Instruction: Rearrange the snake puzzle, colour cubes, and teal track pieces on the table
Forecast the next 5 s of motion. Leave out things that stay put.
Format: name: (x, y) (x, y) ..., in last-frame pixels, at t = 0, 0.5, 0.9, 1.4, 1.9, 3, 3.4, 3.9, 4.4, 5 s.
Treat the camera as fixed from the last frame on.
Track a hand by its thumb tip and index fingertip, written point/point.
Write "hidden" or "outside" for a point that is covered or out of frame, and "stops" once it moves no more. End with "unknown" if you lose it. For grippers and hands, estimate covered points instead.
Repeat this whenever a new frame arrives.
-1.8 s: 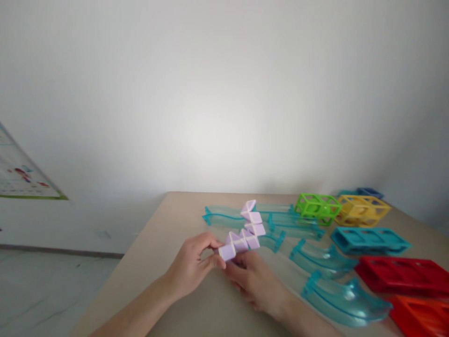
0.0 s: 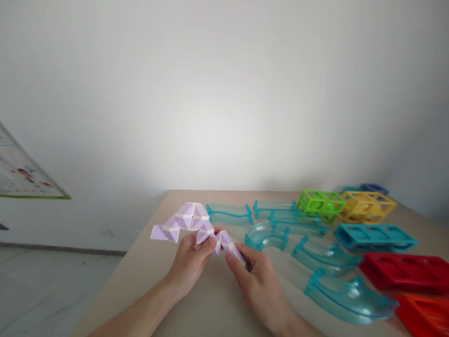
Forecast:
lilac snake puzzle: (198, 225) (202, 229) (203, 236) (202, 234) (204, 233) (192, 239) (193, 237) (190, 233) (189, 239) (202, 225)
left hand: (216, 238)/(222, 233) (205, 233)/(222, 237) (203, 239)/(222, 242) (202, 238)/(214, 234) (211, 238)/(217, 232) (221, 244)/(218, 237) (218, 240)/(209, 239) (211, 234)/(205, 239) (206, 252)/(203, 242) (222, 248)/(219, 227)
right hand: (227, 250)/(228, 267) (229, 258)/(223, 272) (232, 270)/(219, 283) (232, 255)/(213, 274) (238, 240)/(216, 262) (219, 255)/(220, 269) (229, 255)/(231, 259) (224, 259)/(231, 271) (229, 263)/(223, 293) (227, 257)/(224, 267)

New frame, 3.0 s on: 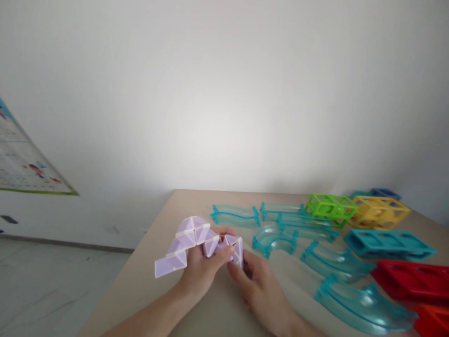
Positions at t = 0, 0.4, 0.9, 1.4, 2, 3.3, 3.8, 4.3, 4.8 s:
lilac snake puzzle: (201, 240) (202, 238) (199, 234) (200, 240) (212, 226) (194, 253) (234, 228) (233, 238) (232, 241)
left hand: (231, 245)/(228, 238) (228, 242)/(218, 240) (221, 235)/(215, 240) (217, 254)/(214, 243) (233, 250)/(228, 228) (227, 262)/(225, 245) (230, 245)/(226, 243) (206, 231)/(212, 225) (200, 213)/(204, 206)
right hand: (228, 257)/(229, 271) (238, 257)/(240, 261) (235, 261)/(241, 273) (241, 266)/(234, 296) (238, 259)/(234, 270) (240, 252)/(241, 283) (236, 261)/(237, 237) (252, 237)/(254, 225) (247, 249)/(245, 238)

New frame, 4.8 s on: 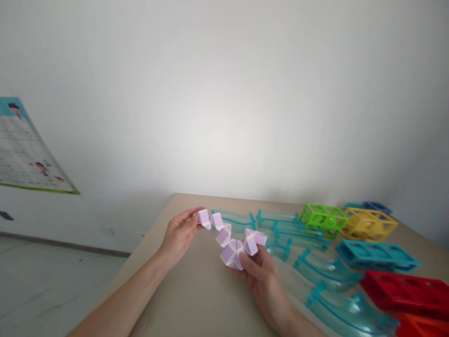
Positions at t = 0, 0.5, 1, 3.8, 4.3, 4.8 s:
lilac snake puzzle: (229, 243) (228, 247) (226, 244) (271, 295) (267, 294) (265, 297)
left hand: (200, 216)/(204, 209) (197, 218)/(203, 215) (195, 214)/(204, 215) (231, 277)/(235, 259) (235, 285)/(242, 263) (241, 294)/(250, 280)
right hand: (242, 251)/(241, 242) (235, 262)/(238, 243) (253, 282)/(238, 238) unknown

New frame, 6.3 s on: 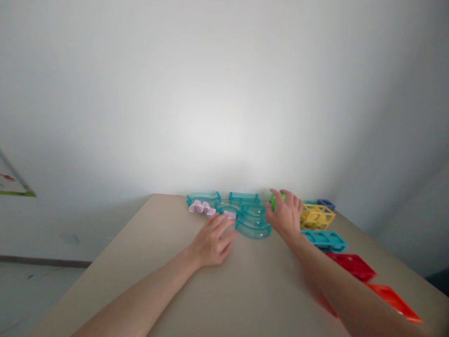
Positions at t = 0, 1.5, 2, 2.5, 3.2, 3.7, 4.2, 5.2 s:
green cube block: (276, 201) (295, 224) (300, 226) (292, 238) (268, 262) (227, 249) (226, 244) (224, 238)
yellow cube block: (316, 217) (319, 225) (328, 234) (322, 252) (287, 250) (244, 242) (248, 237) (274, 248)
light blue cube row: (328, 242) (330, 244) (333, 255) (329, 287) (292, 289) (240, 279) (235, 281) (226, 263)
red cube row: (353, 267) (345, 265) (353, 275) (365, 320) (321, 320) (258, 309) (252, 308) (231, 293)
orange cube row: (393, 303) (393, 303) (381, 304) outside outside (279, 336) (271, 332) (238, 322)
left hand: (230, 243)/(239, 233) (254, 262)/(262, 251) (254, 260)/(265, 246) (263, 262)/(267, 232) (267, 276)/(259, 253) (216, 235)/(222, 232) (220, 252)/(219, 234) (215, 284)/(221, 271)
right hand: (268, 203)/(272, 190) (309, 220)/(296, 208) (325, 231)/(316, 225) (319, 242)/(309, 230) (290, 235)/(276, 225) (245, 229)/(245, 220) (239, 232)/(243, 222) (228, 253)/(226, 226)

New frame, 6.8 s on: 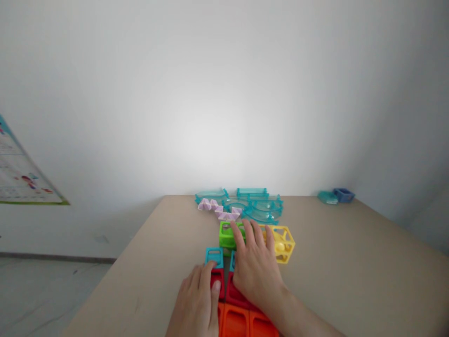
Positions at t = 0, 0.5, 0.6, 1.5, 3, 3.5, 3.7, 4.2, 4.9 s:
green cube: hidden hidden hidden (226, 227) (209, 227) (176, 212) (185, 220) (197, 225) (191, 232)
yellow cube block: (281, 243) (281, 243) (281, 243) (281, 243) (264, 241) stops
light blue cube row: (233, 261) (232, 260) (232, 261) (227, 270) (244, 271) stops
red cube row: (236, 292) (235, 290) (233, 290) (230, 303) (246, 301) stops
orange cube row: (248, 323) (234, 321) (241, 323) (237, 324) (239, 320) stops
light blue cube: (214, 257) (211, 254) (211, 254) (180, 231) (177, 228) (177, 228) (182, 226) (189, 232) (174, 231)
red cube: (218, 281) (212, 277) (214, 279) (181, 247) (174, 243) (174, 243) (180, 249) (160, 234) (163, 230)
orange cube: (220, 318) (209, 308) (214, 302) (175, 271) (170, 265) (170, 265) (172, 269) (150, 243) (149, 230)
left hand: (216, 283)/(217, 264) (206, 270)/(213, 265) (209, 270)/(215, 264) (182, 236)/(180, 226) (205, 223)/(209, 212) (181, 209)/(174, 203) (190, 222)/(184, 213) (183, 235)/(197, 229) (234, 257)/(237, 225)
right hand: (238, 254)/(232, 223) (236, 254)/(231, 223) (236, 253)/(231, 223) (230, 257)/(232, 226) (271, 244)/(260, 225) (267, 241)/(258, 224) (269, 243)/(258, 223) (268, 248)/(260, 227) (270, 244)/(260, 223)

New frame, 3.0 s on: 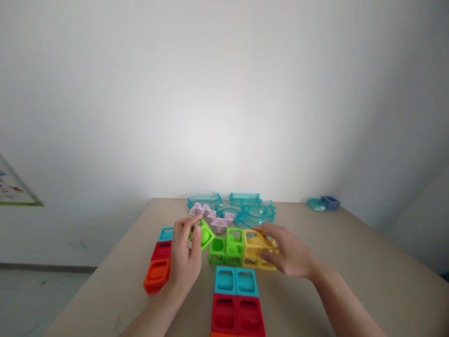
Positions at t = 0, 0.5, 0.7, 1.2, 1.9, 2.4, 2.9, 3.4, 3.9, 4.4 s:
green cube: (202, 234) (167, 217) (176, 225) (189, 231) (183, 239) (183, 239) (183, 239) (183, 239) (183, 239) hidden
yellow cube block: (257, 249) (256, 250) (255, 251) (256, 252) (256, 249) (256, 248) (255, 250) (256, 252) (257, 253) (248, 251)
yellow cube: hidden hidden hidden (268, 244) (268, 241) (270, 238) (270, 241) (275, 227) (225, 245) (198, 231)
orange cube row: (232, 335) (232, 335) (232, 335) (232, 335) (232, 335) outside stops
light blue cube: (166, 235) (166, 235) (173, 233) (180, 240) (165, 239) stops
red cube: (162, 251) (162, 251) (169, 258) (148, 241) (153, 237) stops
orange cube: (156, 275) (156, 275) (159, 280) (136, 251) (137, 237) stops
left hand: (198, 229)/(203, 218) (172, 214)/(165, 207) (181, 228)/(175, 218) (173, 241)/(188, 235) (227, 266)/(231, 232) (236, 284)/(246, 243) (234, 285)/(252, 248) (235, 284)/(252, 249) (220, 254)/(224, 243) (195, 233)/(197, 231)
right hand: (264, 252)/(254, 232) (260, 248)/(251, 231) (262, 251)/(252, 230) (261, 256)/(253, 234) (263, 252)/(253, 230) (263, 246)/(257, 231) (262, 251)/(256, 236) (270, 223)/(265, 217) (232, 269)/(231, 227) (234, 250)/(230, 235)

